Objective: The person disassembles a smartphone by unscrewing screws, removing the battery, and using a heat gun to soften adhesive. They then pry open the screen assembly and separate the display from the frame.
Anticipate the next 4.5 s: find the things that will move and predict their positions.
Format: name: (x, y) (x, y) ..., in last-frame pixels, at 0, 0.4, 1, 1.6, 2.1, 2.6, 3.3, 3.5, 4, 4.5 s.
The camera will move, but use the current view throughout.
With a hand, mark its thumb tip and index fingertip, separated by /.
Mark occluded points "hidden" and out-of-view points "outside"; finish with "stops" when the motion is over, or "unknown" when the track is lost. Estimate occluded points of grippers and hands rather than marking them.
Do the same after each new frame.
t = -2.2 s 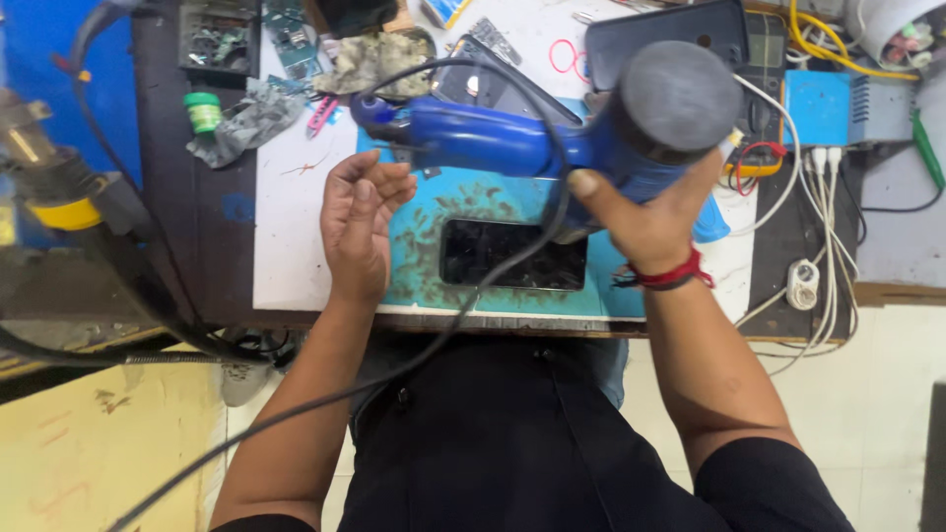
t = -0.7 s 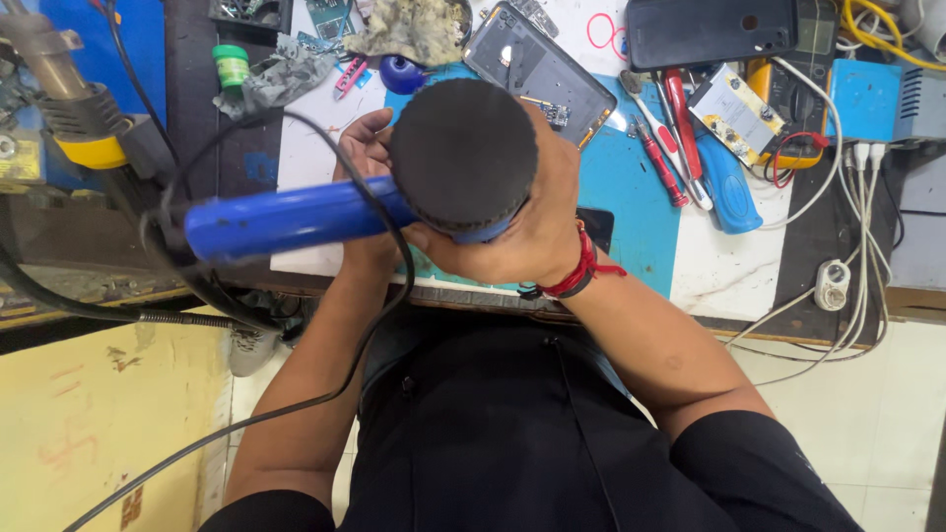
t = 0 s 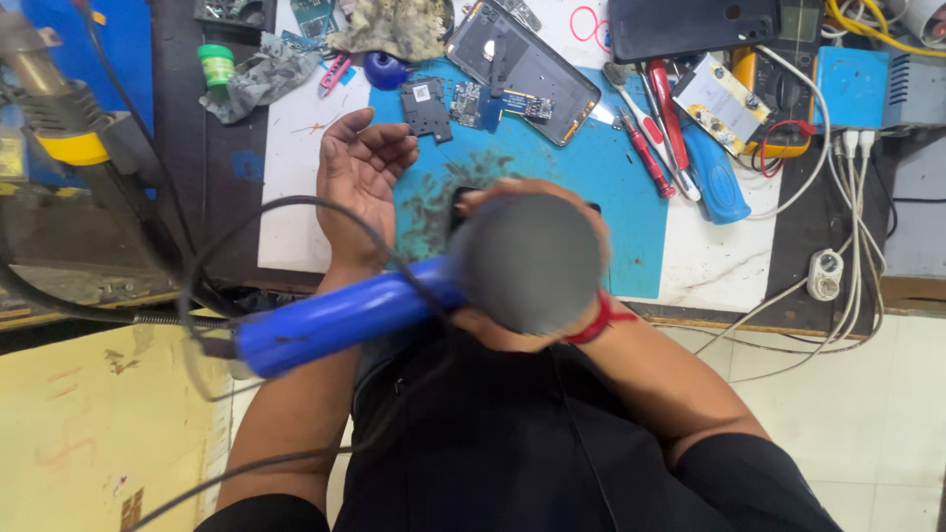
blue heat gun: (480, 278) (653, 304) (609, 288) (668, 213) (666, 164) (668, 200) (533, 286) (463, 260) (416, 184) (414, 144)
left hand: (322, 138)/(367, 112) (329, 140)/(372, 119) (320, 147)/(362, 125) (320, 146)/(360, 124) (322, 145)/(362, 123) (320, 145)/(361, 123) (337, 144)/(375, 121) (347, 140)/(383, 123) (335, 147)/(375, 136) (311, 159)/(344, 124)
right hand: (464, 309)/(515, 183) (624, 336)/(730, 238) (574, 323)/(664, 212) (627, 249)/(733, 162) (626, 186)/(739, 119) (638, 232)/(750, 150) (504, 331)/(577, 205) (437, 298)/(501, 169) (399, 222)/(423, 125) (397, 183)/(445, 66)

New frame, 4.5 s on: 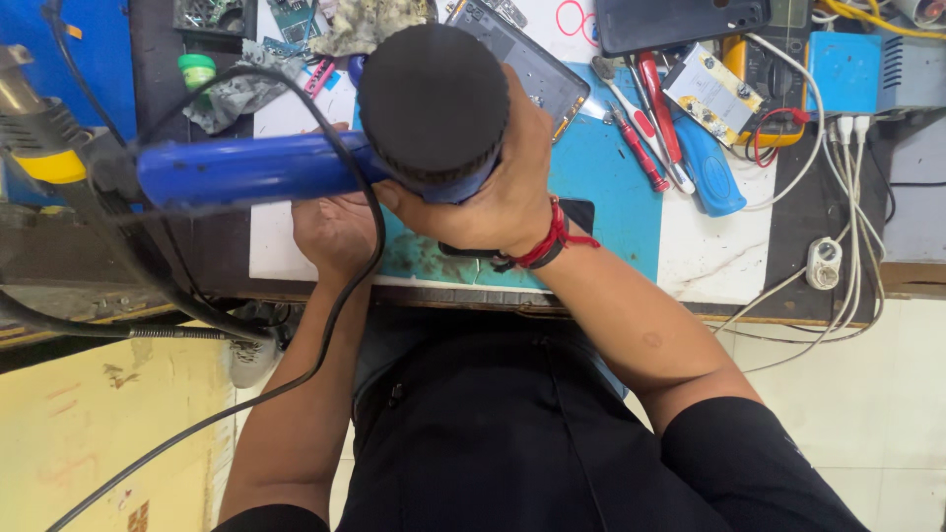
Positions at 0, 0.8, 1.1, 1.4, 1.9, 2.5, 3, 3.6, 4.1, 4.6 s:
blue heat gun: (402, 148) (385, 146) (530, 129) (632, 129) (477, 101) (460, 98) (631, 113) (457, 102) (656, 153) (660, 222)
left hand: (300, 166)/(333, 129) (301, 161)/(322, 141) (267, 154)/(299, 142) (277, 151)/(309, 133) (273, 154)/(301, 137) (280, 150)/(310, 136) (278, 150)/(307, 132) (284, 146)/(312, 133) (321, 151)/(313, 136) (468, 367)/(468, 353)
right hand: (387, 188)/(430, 67) (369, 194)/(412, 66) (506, 170)/(555, 89) (593, 160)/(657, 81) (452, 138)/(502, 47) (435, 133)/(481, 40) (594, 126)/(675, 48) (433, 144)/(476, 55) (613, 177)/(747, 119) (617, 260)/(717, 176)

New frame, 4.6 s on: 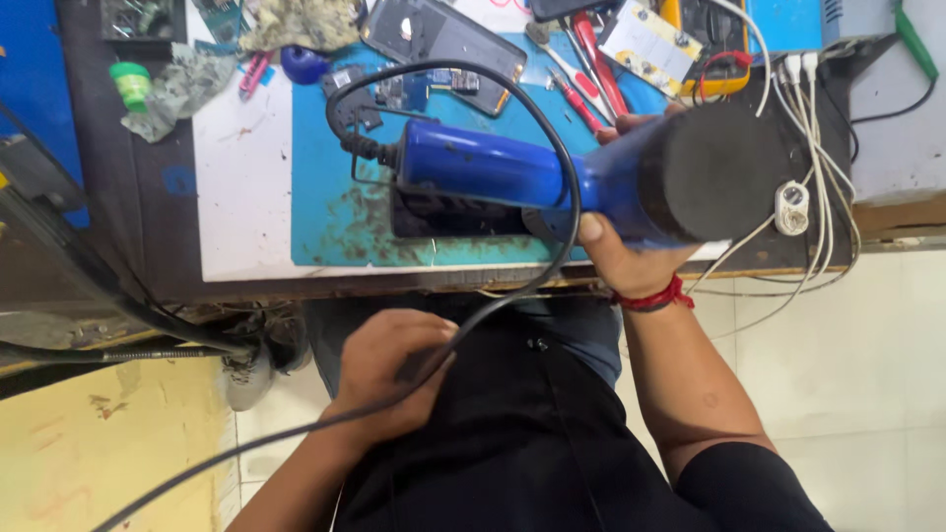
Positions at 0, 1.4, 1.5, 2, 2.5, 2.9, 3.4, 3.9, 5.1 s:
blue heat gun: (621, 180) (333, 339) (348, 348) (502, 322) (295, 232) (184, 175) (182, 158) (176, 167) (176, 167)
red utility knife: (599, 64) (599, 64) (599, 64) (599, 64) (599, 64) (599, 64) (580, 70) (579, 62) (592, 69)
white and gold plate with metal studs: (649, 47) (649, 47) (649, 47) (649, 47) (649, 47) (653, 44) (645, 28) stops
left hand: (449, 354)/(445, 338) (273, 396)/(274, 298) (284, 411)/(294, 311) (418, 365)/(428, 310) (191, 282)/(204, 263) (114, 224)/(101, 226) (132, 221)/(121, 136) (424, 282)/(404, 233) (473, 212)/(456, 178)
right hand: (581, 223)/(672, 127) (331, 359)/(319, 273) (354, 372)/(335, 288) (501, 325)/(515, 275) (619, 107)/(622, 101) (602, 109)/(621, 90) (596, 111)/(613, 90) (596, 101)/(613, 82) unknown

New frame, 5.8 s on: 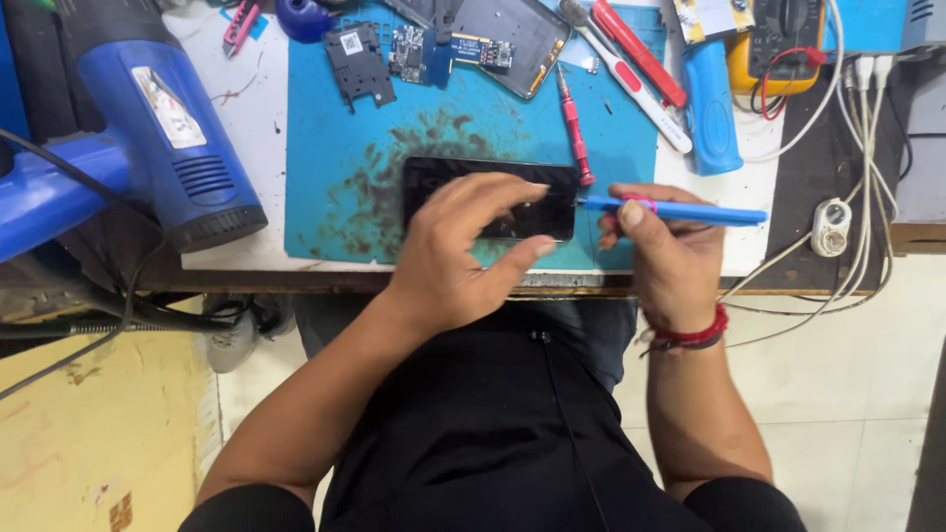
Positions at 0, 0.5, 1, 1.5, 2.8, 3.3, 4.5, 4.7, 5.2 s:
black phone screen assembly: (489, 198) (489, 198) (489, 198) (489, 198) (495, 201) (540, 189) (514, 212) stops
blue utility knife: (674, 211) (602, 182) (597, 189) (641, 215) (633, 220) (723, 257) (693, 310) stops
pink rubber band: (639, 202) (605, 189) (740, 124) stops
left hand: (542, 243)/(532, 191) (516, 160)/(514, 166) (513, 155)/(511, 165) (523, 241)/(490, 175) (526, 259)/(512, 161) (572, 236)/(548, 192) (577, 265)/(552, 229) (579, 267)/(547, 228) (584, 263)/(541, 223)
right hand: (626, 207)/(618, 188) (623, 211)/(606, 206) (615, 223)/(617, 164) (612, 190)/(620, 181) (593, 192)/(596, 181) (679, 230)/(684, 210) (632, 290)/(638, 269) (629, 292)/(636, 271) (627, 300)/(637, 280)

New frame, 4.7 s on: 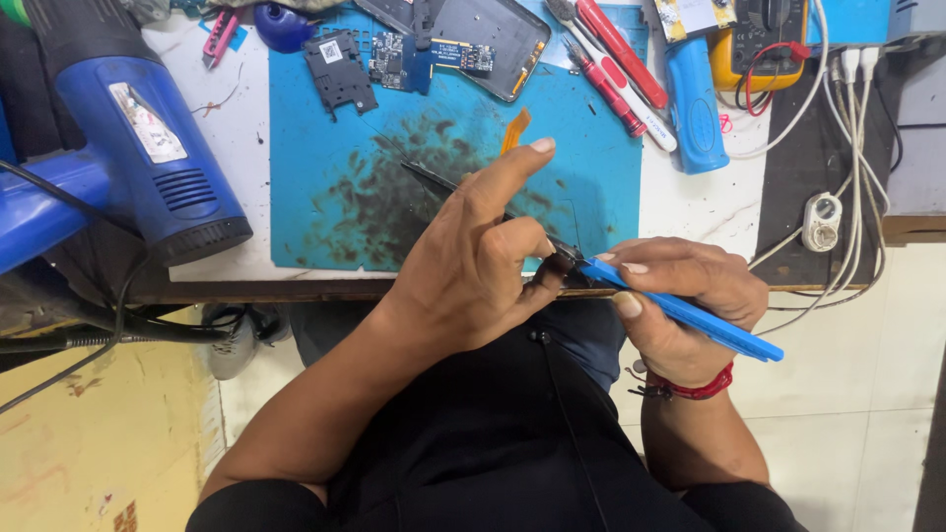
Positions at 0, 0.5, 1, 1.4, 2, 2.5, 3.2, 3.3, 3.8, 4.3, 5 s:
black phone screen assembly: (491, 217) (491, 220) (490, 218) (489, 218) (493, 215) (488, 222) (490, 219) (500, 222) (510, 213) (511, 210) (511, 218)
blue utility knife: (683, 309) (682, 315) (680, 320) (678, 323) (689, 317) (683, 321) (681, 313) (688, 314) (672, 322) (682, 327) (619, 330)
left hand: (569, 269)/(533, 231) (574, 264)/(527, 226) (580, 270)/(523, 227) (591, 279)/(520, 228) (574, 270)/(511, 222) (579, 266)/(543, 249) (578, 268)/(534, 244) (573, 271)/(520, 238) (583, 259)/(497, 203) (577, 243)/(491, 196) (578, 247)/(482, 208)
right hand: (619, 293)/(625, 271) (617, 300)/(626, 280) (615, 303)/(629, 284) (614, 308)/(628, 288) (628, 301)/(640, 279) (618, 306)/(632, 286) (619, 301)/(631, 277) (632, 301)/(645, 270) (603, 301)/(643, 274) (622, 319)/(656, 276) (605, 267)/(599, 251)

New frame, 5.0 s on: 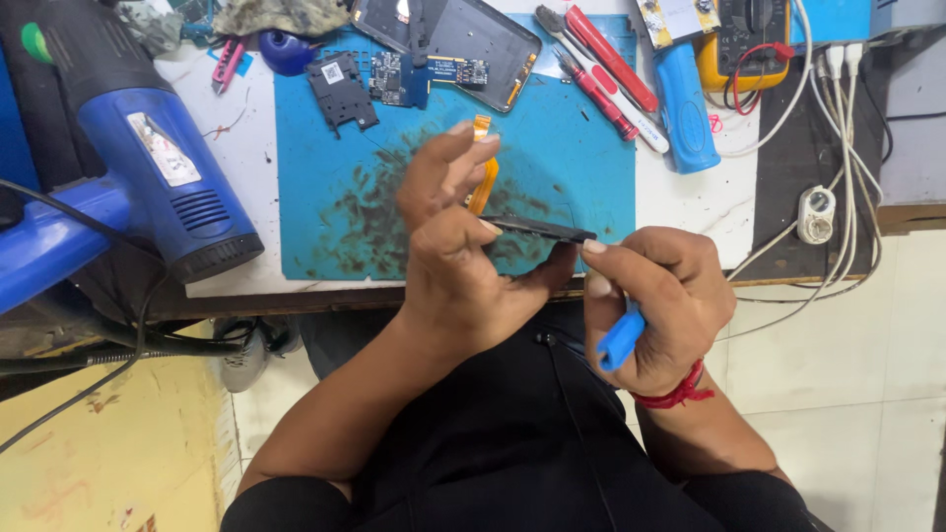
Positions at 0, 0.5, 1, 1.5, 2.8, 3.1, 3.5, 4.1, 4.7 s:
black phone screen assembly: (510, 225) (511, 233) (511, 235) (505, 243) (506, 246) (505, 245) (504, 246) (507, 252) (477, 227)
blue utility knife: (621, 328) (614, 337) (612, 338) (732, 362) (700, 357) (669, 365) (691, 359) (696, 331) (661, 304)
left hand: (578, 248)/(483, 215) (590, 254)/(489, 228) (577, 247)/(535, 247) (567, 261)/(526, 250) (582, 269)/(527, 253) (585, 266)/(523, 253) (580, 264)/(523, 253) (551, 254)/(536, 268) (541, 235)/(497, 227)
right hand: (605, 267)/(598, 251) (592, 264)/(594, 253) (597, 268)/(598, 255) (720, 323)/(666, 273) (606, 310)/(632, 298) (583, 333)/(613, 312) (593, 315)/(617, 289) (586, 305)/(603, 270) (558, 285)/(574, 248)

